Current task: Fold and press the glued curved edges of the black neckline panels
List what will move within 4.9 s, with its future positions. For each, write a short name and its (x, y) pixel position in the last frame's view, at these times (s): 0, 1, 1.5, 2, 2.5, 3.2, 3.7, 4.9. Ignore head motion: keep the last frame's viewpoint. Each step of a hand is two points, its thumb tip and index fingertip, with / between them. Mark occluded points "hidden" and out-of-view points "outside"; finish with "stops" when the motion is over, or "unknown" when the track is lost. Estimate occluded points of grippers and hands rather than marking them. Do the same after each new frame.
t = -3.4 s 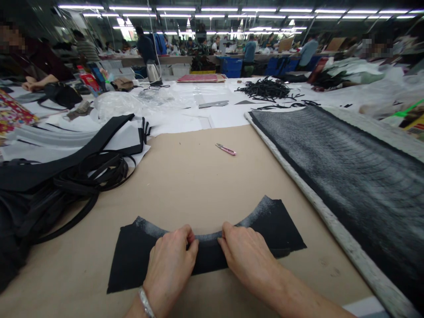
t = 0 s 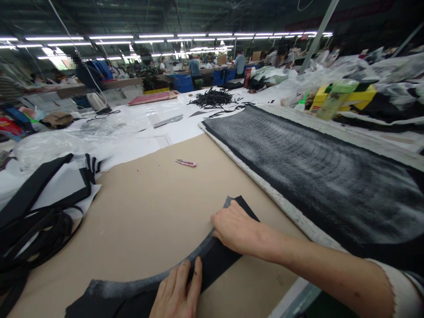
thin black reinforcing strip: (180, 269) (194, 258) (195, 258) (187, 266) (181, 271) (164, 283) (167, 282) (182, 268)
right hand: (219, 230)/(222, 234) (232, 207)/(230, 208) (231, 208)/(232, 205) (235, 207)/(234, 205) (235, 206)/(229, 208) (192, 283)/(168, 294) (192, 287)/(158, 295) (153, 314)/(121, 310)

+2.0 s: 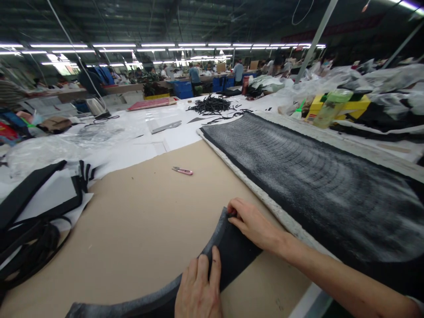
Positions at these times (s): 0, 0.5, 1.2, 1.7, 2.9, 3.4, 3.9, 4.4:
thin black reinforcing strip: (180, 284) (174, 290) (154, 306) (157, 305) (174, 289) stops
left hand: (202, 277)/(215, 249) (213, 279)/(214, 249) outside outside/(88, 305) outside/(75, 306) outside/(58, 311) outside/(61, 310) outside
right hand: (232, 219)/(231, 217) (232, 218)/(226, 220) (184, 307)/outside (184, 311)/outside outside outside outside outside

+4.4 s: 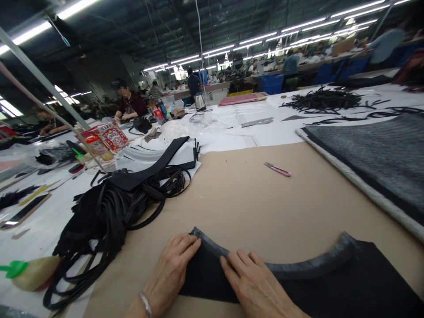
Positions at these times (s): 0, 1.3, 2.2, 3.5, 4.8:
black curved neckline panel: (285, 287) (276, 290) (263, 288) (252, 285) (284, 298)
thin black reinforcing strip: (285, 276) (280, 276) (274, 276) (274, 276) hidden
left hand: (188, 251)/(203, 243) (200, 240)/(205, 244) (181, 260)/(199, 247) (184, 264)/(197, 248) (216, 254)/(230, 263)
right hand: (230, 282)/(222, 264) (213, 249)/(208, 247) (215, 258)/(202, 247) (198, 251)/(188, 236) (242, 267)/(234, 263)

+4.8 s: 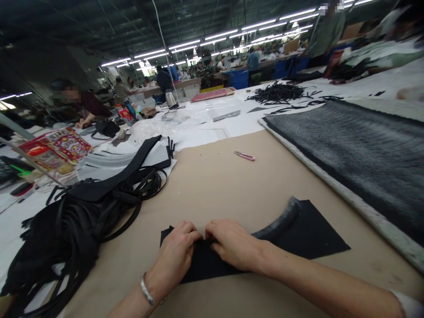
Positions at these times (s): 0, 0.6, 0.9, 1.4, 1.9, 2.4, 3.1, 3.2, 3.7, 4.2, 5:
black curved neckline panel: (242, 254) (246, 255) (248, 255) (245, 257) (245, 258) (245, 258) (256, 260) (257, 260) (262, 258) (257, 264) (267, 278)
left hand: (194, 239)/(206, 243) (193, 247)/(209, 241) (190, 255)/(209, 241) (189, 260)/(209, 244) (196, 266)/(220, 245) (223, 254)/(228, 235) (234, 253)/(253, 243) (235, 253)/(254, 243) (241, 272)/(253, 249) (241, 256)/(250, 243) (258, 266)/(258, 248)

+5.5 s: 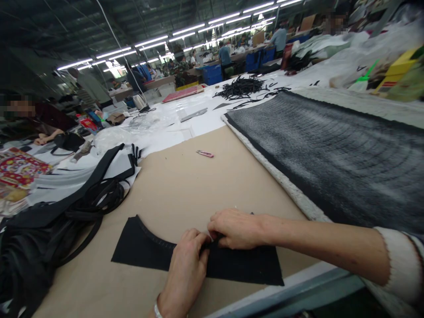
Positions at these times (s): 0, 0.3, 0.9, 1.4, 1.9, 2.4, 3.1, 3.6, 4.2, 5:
left hand: (204, 249)/(215, 247) (206, 250)/(216, 245) (206, 262)/(218, 241) (209, 260)/(222, 239) (212, 263)/(224, 242) (213, 267)/(228, 243) (227, 260)/(240, 237) (230, 256)/(243, 239) (236, 256)/(249, 235) (239, 255)/(254, 233)
right hand: (221, 244)/(218, 243) (227, 242)/(220, 244) (235, 240)/(220, 234) (235, 242)/(229, 244) (241, 241)/(238, 245) (247, 242)/(241, 243) (251, 243)/(249, 239) (261, 238)/(256, 238) (266, 238)/(255, 237) (276, 234)/(261, 233)

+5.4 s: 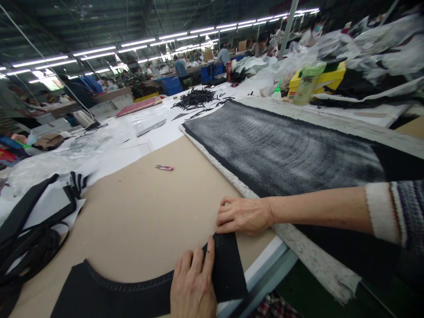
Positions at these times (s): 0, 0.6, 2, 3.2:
right hand: (232, 232)/(219, 234) (228, 235)/(215, 236) (242, 259)/(215, 229) (244, 245)/(211, 236)

